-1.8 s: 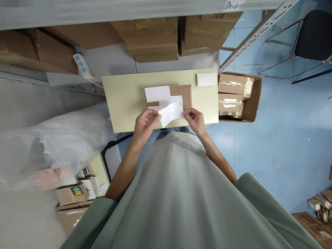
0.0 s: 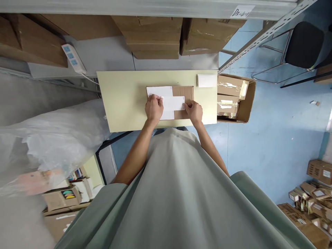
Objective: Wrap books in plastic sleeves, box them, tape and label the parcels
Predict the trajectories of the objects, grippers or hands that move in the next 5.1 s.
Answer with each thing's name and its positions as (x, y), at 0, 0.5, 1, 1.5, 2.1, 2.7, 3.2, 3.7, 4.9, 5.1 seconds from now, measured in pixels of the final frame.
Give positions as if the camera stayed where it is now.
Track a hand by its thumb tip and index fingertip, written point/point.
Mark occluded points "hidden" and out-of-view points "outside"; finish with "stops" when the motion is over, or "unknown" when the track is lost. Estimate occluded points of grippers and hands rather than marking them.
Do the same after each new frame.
small taped cardboard parcel: (170, 102) (170, 102) (170, 102) (170, 102) (170, 102) (170, 102) (171, 104) (176, 108) (197, 122) (208, 132)
left hand: (163, 96)/(159, 99) (171, 110)/(172, 100) (164, 110)/(164, 95) (163, 108)/(164, 96) (163, 109)/(162, 97) (163, 109)/(163, 97) (161, 113)/(148, 99) (157, 123)/(159, 116) (181, 126)/(180, 135) (194, 139)/(193, 148)
right hand: (183, 103)/(186, 108) (173, 111)/(173, 99) (176, 110)/(179, 98) (162, 118)/(163, 105) (173, 118)/(176, 103) (175, 109)/(182, 95) (182, 115)/(197, 105) (197, 124)/(201, 116) (212, 118)/(208, 112) (222, 122)/(216, 116)

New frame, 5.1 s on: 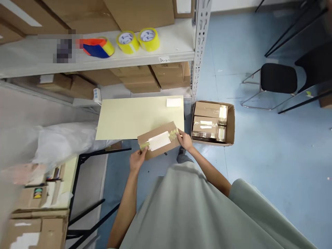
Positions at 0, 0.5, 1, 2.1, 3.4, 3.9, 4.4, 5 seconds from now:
small taped cardboard parcel: (159, 140) (198, 166) (230, 145) (231, 123) (225, 124) (225, 124) (227, 122) (222, 130)
left hand: (146, 148)/(144, 156) (185, 170)/(182, 178) (221, 153)/(217, 159) (240, 138)/(238, 138) (232, 136)/(228, 138) (225, 133)/(224, 135) (224, 131)/(221, 133) (180, 150)/(182, 151)
right hand: (176, 133)/(175, 129) (214, 159)/(211, 159) (242, 137)/(238, 138) (235, 115)/(229, 114) (228, 119)/(225, 117) (226, 118)/(224, 116) (230, 121)/(228, 119) (196, 133)/(194, 133)

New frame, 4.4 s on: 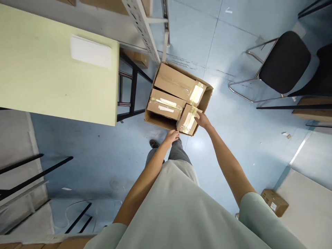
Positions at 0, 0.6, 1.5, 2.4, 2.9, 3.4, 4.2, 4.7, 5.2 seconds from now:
left hand: (181, 130)/(178, 130) (48, 185)/(73, 172) outside outside outside outside outside outside outside
right hand: (195, 117)/(196, 111) (109, 146)/(115, 138) outside outside outside outside outside outside outside

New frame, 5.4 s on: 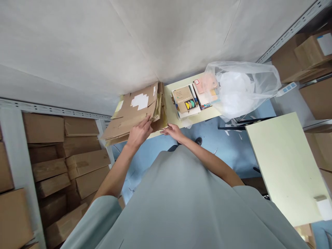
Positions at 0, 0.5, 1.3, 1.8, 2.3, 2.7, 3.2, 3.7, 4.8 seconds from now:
bunch of flattened cardboard boxes: (133, 111) (124, 107) (139, 116) (142, 115) (144, 109) stops
tan book with colorful semicircles: (185, 99) (185, 99) (185, 99) (185, 99) (185, 99) (185, 98) (184, 102) (184, 104) (193, 108)
left hand: (148, 126)/(153, 121) (124, 115)/(126, 108) (158, 137)/(162, 134) (168, 127)/(172, 123) (188, 121)/(192, 118) (188, 109)/(185, 102) (190, 117)/(186, 107) (187, 115)/(189, 105) (191, 118)/(196, 118)
right hand: (160, 128)/(162, 128) (167, 133)/(170, 134) (168, 132)/(171, 133) (192, 137)/(192, 134) (207, 143)/(208, 142) (218, 133)/(216, 132) (225, 128)/(223, 128) (218, 122)/(217, 123) (198, 111)/(198, 114)

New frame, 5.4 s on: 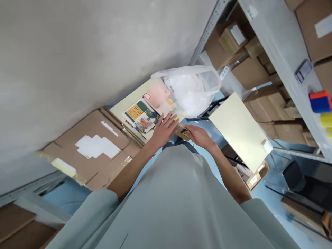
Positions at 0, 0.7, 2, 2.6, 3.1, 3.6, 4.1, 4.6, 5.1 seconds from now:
tan book with colorful semicircles: (179, 129) (246, 122) (283, 127) (288, 131) (277, 129) (268, 130) (279, 130) (294, 129) (288, 125)
left hand: (176, 129)/(181, 120) (241, 121)/(230, 121) (274, 136)/(270, 131) (282, 127)/(271, 125) (272, 133)/(264, 130) (268, 127)/(257, 121) (275, 129)/(262, 125) (284, 126)/(282, 122) (280, 122)/(272, 114)
right hand: (187, 132)/(182, 128) (252, 132)/(249, 126) (279, 131)/(272, 136) (292, 135)/(278, 131) (278, 132)/(264, 128) unknown

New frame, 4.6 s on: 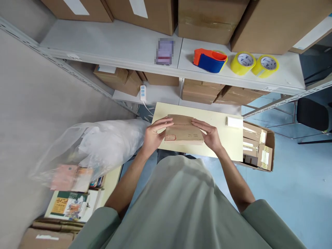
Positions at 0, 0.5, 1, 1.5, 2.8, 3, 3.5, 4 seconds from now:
tan book with colorful semicircles: (184, 129) (182, 124) (184, 124) (186, 122) (180, 123) (173, 124) (167, 130) (168, 129)
left hand: (174, 131)/(174, 125) (169, 127)/(166, 119) (175, 126)/(169, 127) (174, 119)/(171, 125) (173, 126)/(167, 121) (173, 128)/(170, 126) (160, 134)/(159, 131) (160, 131)/(162, 128)
right hand: (194, 129)/(190, 124) (194, 129)/(195, 119) (196, 126)/(196, 130) (204, 122)/(198, 129) (190, 127)/(190, 126) (179, 132)/(180, 132) (176, 130)/(177, 134) (176, 132)/(175, 133)

